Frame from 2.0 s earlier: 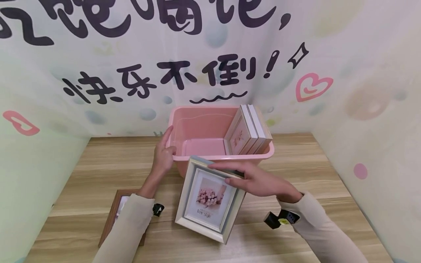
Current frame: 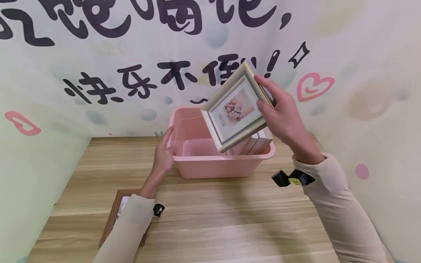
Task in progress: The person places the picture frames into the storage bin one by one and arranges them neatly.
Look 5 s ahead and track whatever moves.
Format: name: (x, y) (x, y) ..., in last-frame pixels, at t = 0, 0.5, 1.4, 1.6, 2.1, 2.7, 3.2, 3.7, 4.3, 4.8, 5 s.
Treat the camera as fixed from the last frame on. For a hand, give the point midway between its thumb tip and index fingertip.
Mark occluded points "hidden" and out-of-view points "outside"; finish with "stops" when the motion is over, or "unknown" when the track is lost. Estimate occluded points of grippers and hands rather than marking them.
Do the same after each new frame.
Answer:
cream picture frame with flower photo and blue edge: (237, 108) (236, 111) (230, 125) (229, 127) (227, 130) (226, 132) (226, 133) (230, 133) (231, 134) stops
right hand: (255, 88) (250, 93) (237, 109) (234, 114) (227, 120) (226, 121) (229, 124) (234, 123) (237, 124) (251, 126) (252, 126)

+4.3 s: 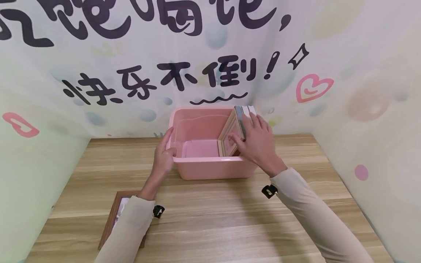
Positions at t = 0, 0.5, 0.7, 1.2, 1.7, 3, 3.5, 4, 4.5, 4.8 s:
brown wooden picture frame: (122, 219) (122, 219) (122, 219) (122, 219) (129, 219) (136, 188) (154, 153) (183, 123) (215, 105) (223, 103)
left hand: (173, 137) (173, 138) (171, 135) (151, 160) (146, 189) (148, 166) (164, 134) (190, 111) (220, 99) (230, 99)
right hand: (237, 125) (251, 127) stops

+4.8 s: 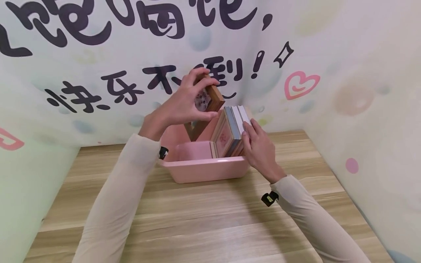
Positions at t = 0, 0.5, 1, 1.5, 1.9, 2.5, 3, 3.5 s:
brown wooden picture frame: (203, 106) (209, 109) (211, 122) (212, 131) (213, 137) (215, 142) (217, 143) (218, 143)
left hand: (217, 101) (223, 105) (222, 116) (220, 124) (221, 132) (221, 138) (225, 138) (225, 138)

